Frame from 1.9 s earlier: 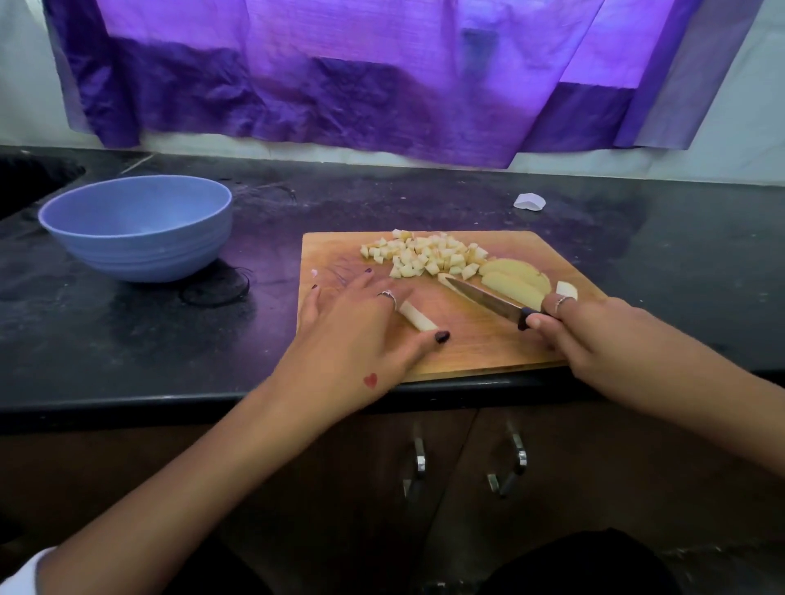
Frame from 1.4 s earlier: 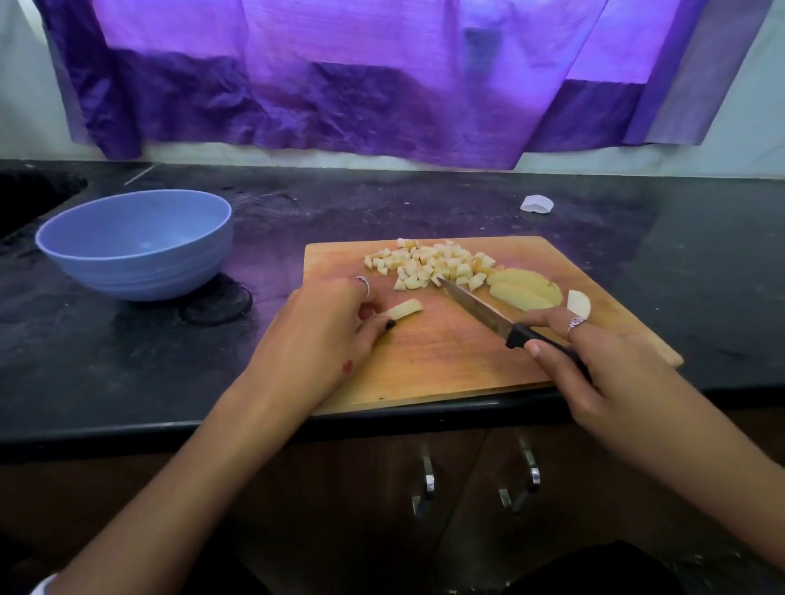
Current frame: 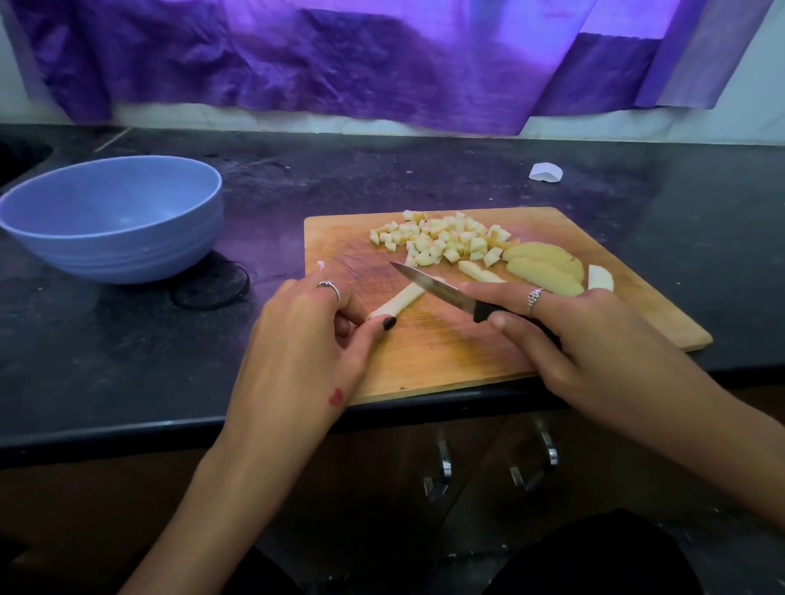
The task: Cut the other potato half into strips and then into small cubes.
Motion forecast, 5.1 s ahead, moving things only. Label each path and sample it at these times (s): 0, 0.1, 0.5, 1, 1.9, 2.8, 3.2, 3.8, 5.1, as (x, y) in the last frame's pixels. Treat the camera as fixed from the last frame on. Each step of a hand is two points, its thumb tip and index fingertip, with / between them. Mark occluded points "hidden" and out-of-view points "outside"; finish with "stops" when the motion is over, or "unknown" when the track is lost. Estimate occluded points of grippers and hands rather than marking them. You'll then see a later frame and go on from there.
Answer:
black-handled paring knife: (477, 309) (471, 309) (451, 307) (450, 305) (448, 313) (429, 312) (460, 320) (426, 323) (442, 338)
pale potato strip: (397, 302) (395, 303) (392, 302) (393, 302) (392, 305) (387, 306) (384, 310) (382, 311) (380, 317)
right hand: (497, 312)/(451, 277) (485, 311)/(441, 277) (456, 306)/(416, 254) (461, 312)/(414, 267) (456, 320)/(420, 294) (431, 306)/(395, 267) (478, 322)/(430, 295) (427, 322)/(391, 285) (470, 351)/(432, 329)

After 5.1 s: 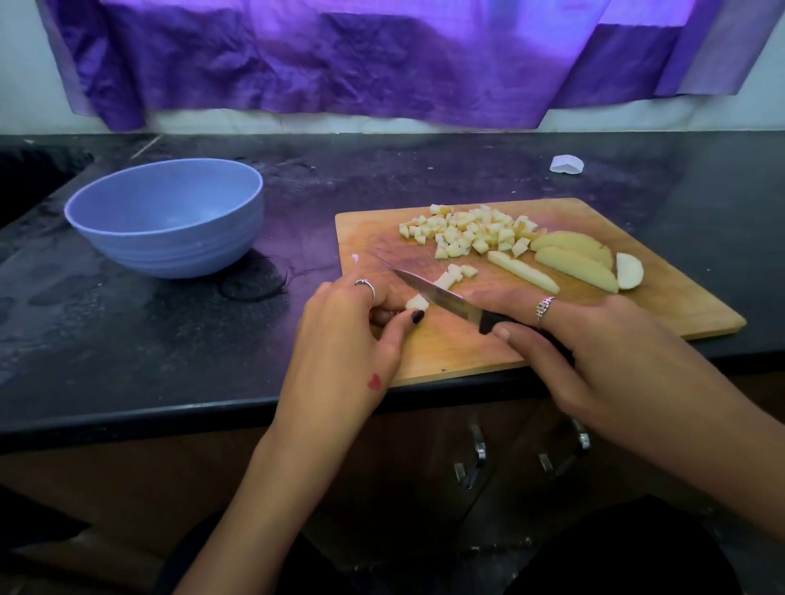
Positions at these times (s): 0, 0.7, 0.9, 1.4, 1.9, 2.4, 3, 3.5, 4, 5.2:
black-handled paring knife: (483, 320) (457, 330) (476, 326) (470, 320) (457, 325) (450, 330) (566, 328) (506, 260) (643, 254) (542, 321)
thin potato strip: (524, 271) (524, 271) (524, 271) (524, 271) (524, 271) (524, 271) (524, 271) (524, 271) (524, 274) (462, 310)
left hand: (419, 303)/(411, 311) (413, 306)/(405, 317) (415, 305)/(408, 318) (428, 306)/(412, 303) (418, 312)/(414, 319) (417, 310)/(416, 323) (433, 279)/(440, 266) (410, 227)/(413, 230) (503, 258)/(550, 248) (446, 314)/(436, 310)
right hand: (515, 329)/(470, 314) (449, 346)/(418, 267) (477, 332)/(440, 278) (478, 327)/(457, 325) (467, 327)/(436, 321) (449, 340)/(418, 273) (608, 324)/(561, 320) (524, 252)/(508, 237) (678, 257)/(659, 261) (567, 353)/(546, 301)

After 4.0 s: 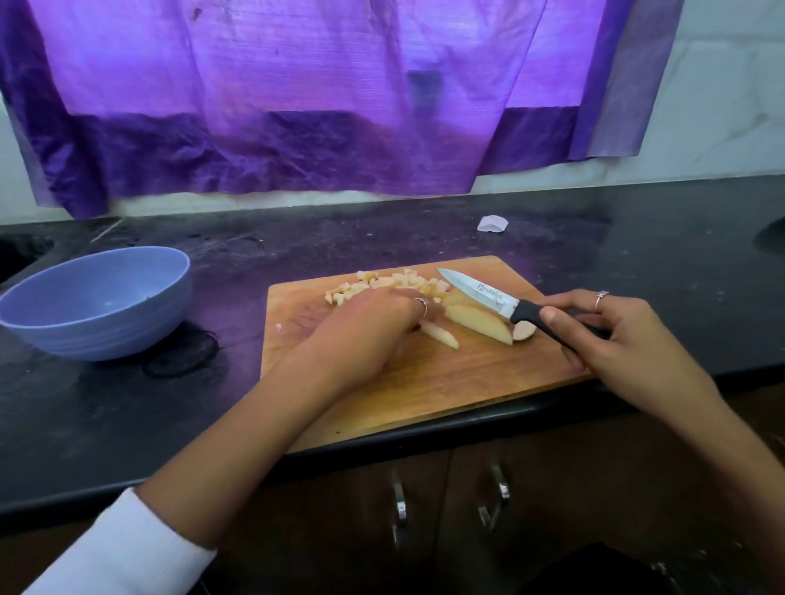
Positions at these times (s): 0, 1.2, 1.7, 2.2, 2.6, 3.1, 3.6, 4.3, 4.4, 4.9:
black-handled paring knife: (516, 310) (419, 380) (406, 379) (437, 370) (401, 378) (402, 386) (417, 382) (388, 374) (389, 376) (406, 388)
thin potato strip: (433, 331) (368, 371) (366, 373) stops
left hand: (408, 320)/(449, 307) (346, 377)/(340, 374) (345, 385)/(333, 402) (343, 385)/(333, 402) (344, 384)/(331, 401) (345, 384)/(329, 404) (351, 382)/(338, 403) stops
right hand: (543, 312)/(529, 316) (436, 409)/(426, 361) (429, 408)/(417, 375) (459, 406)/(447, 374) (423, 412)/(412, 380) (427, 425)/(416, 389) (438, 420)/(425, 376) (398, 399)/(390, 368) (402, 411)/(393, 375) (429, 424)/(415, 382)

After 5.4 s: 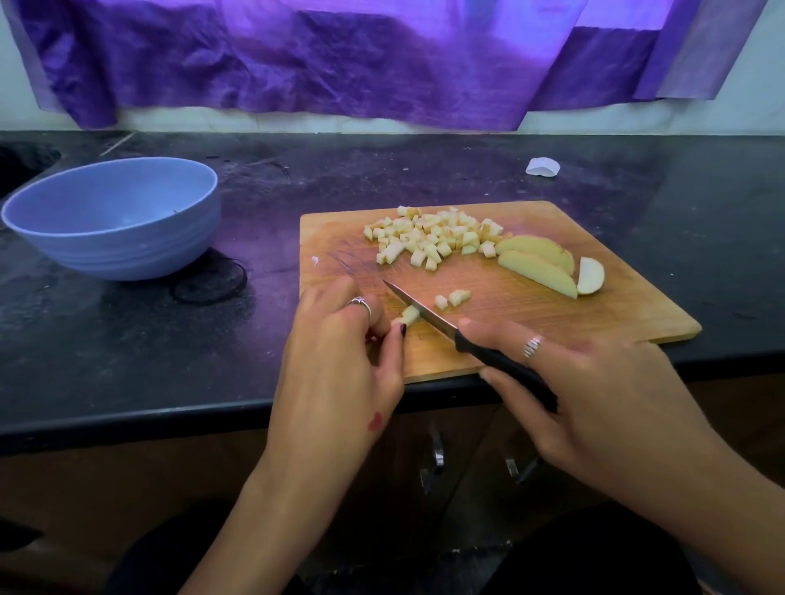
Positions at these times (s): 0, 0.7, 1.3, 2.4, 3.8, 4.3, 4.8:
black-handled paring knife: (457, 337) (433, 325) (455, 347) (443, 347) (441, 352) (551, 297) (510, 266)
left hand: (395, 325)/(384, 345) (398, 325)/(390, 342) (402, 319)/(389, 344) (392, 329)/(387, 351) (394, 331)/(391, 346) (410, 267)/(405, 267) (372, 243)/(379, 234)
right hand: (486, 374)/(461, 334) (453, 364)/(436, 322) (485, 391)/(459, 344) (464, 392)/(441, 348) (471, 389)/(439, 351) (588, 319)/(573, 301) (537, 288)/(531, 268)

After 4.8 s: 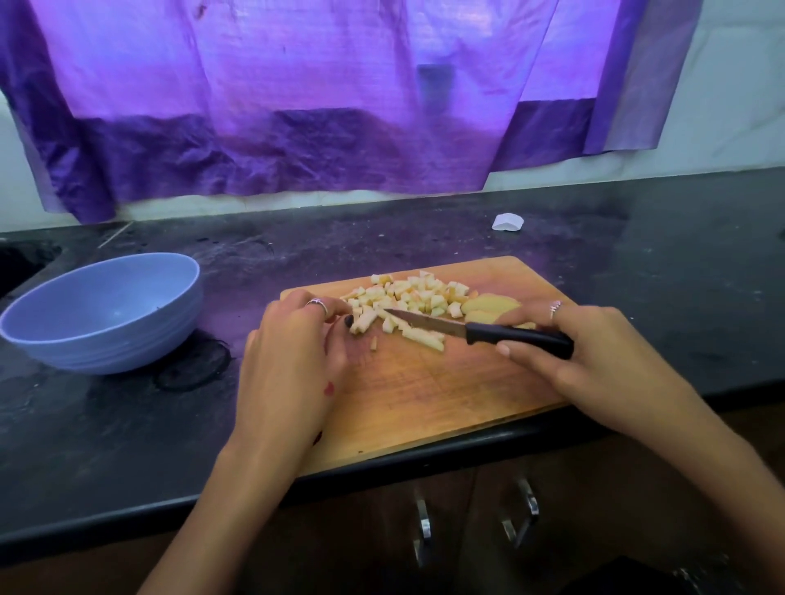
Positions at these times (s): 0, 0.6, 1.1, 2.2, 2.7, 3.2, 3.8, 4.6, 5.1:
black-handled paring knife: (467, 331) (600, 262) (596, 274) (423, 327) (374, 364) (369, 361) (391, 370) (410, 391) (442, 426)
potato slice with skin: (493, 319) (512, 334) (510, 327) (360, 381) (362, 378) (360, 381) (365, 386) (367, 386) (360, 385)
left hand: (341, 318)/(349, 308) (493, 328)/(539, 316) (492, 318)/(497, 313) (361, 384)/(341, 362) (368, 400)/(349, 395) (370, 390)/(345, 402) (376, 369)/(350, 367) (376, 378)/(343, 380) (376, 375)/(345, 374)
right hand: (494, 349)/(486, 332) (620, 290)/(616, 284) (619, 292)/(608, 296) (454, 347)/(447, 312) (372, 368)/(373, 369) (364, 359)/(334, 350) (378, 372)/(355, 363) (401, 399)/(382, 386) (442, 435)/(414, 415)

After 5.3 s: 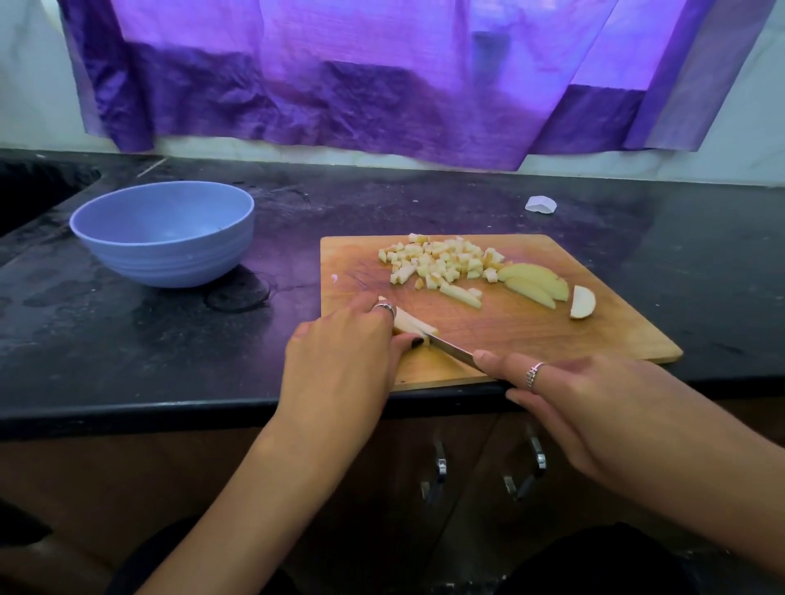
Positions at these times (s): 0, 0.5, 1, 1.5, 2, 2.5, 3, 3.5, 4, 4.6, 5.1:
black-handled paring knife: (493, 369) (505, 351) (480, 347) (445, 332) (442, 323) (442, 340) (503, 336) (487, 330) (459, 324) (444, 316) (468, 323)
potato slice with skin: (408, 324) (406, 318) (405, 321) (404, 324) (407, 322) (407, 325) (400, 324) (397, 322) (389, 318) stops
short pale potato strip: hidden hidden hidden hidden hidden (404, 308) (426, 294) stops
left hand: (422, 319)/(388, 316) (421, 313)/(398, 307) (416, 320)/(397, 314) (411, 336)/(394, 338) (421, 307)/(400, 295) (415, 311)/(393, 308) (385, 313)/(377, 303) (392, 320)/(378, 310) (390, 327)/(378, 331) stops
right hand: (493, 388)/(443, 324) (541, 368)/(476, 321) (485, 354)/(456, 351) (446, 335)/(416, 304) (439, 326)/(419, 315) (441, 343)/(407, 303) (500, 336)/(475, 306) (487, 343)/(463, 307) (461, 325)/(438, 299) (440, 317)/(419, 292) (469, 318)/(441, 281)

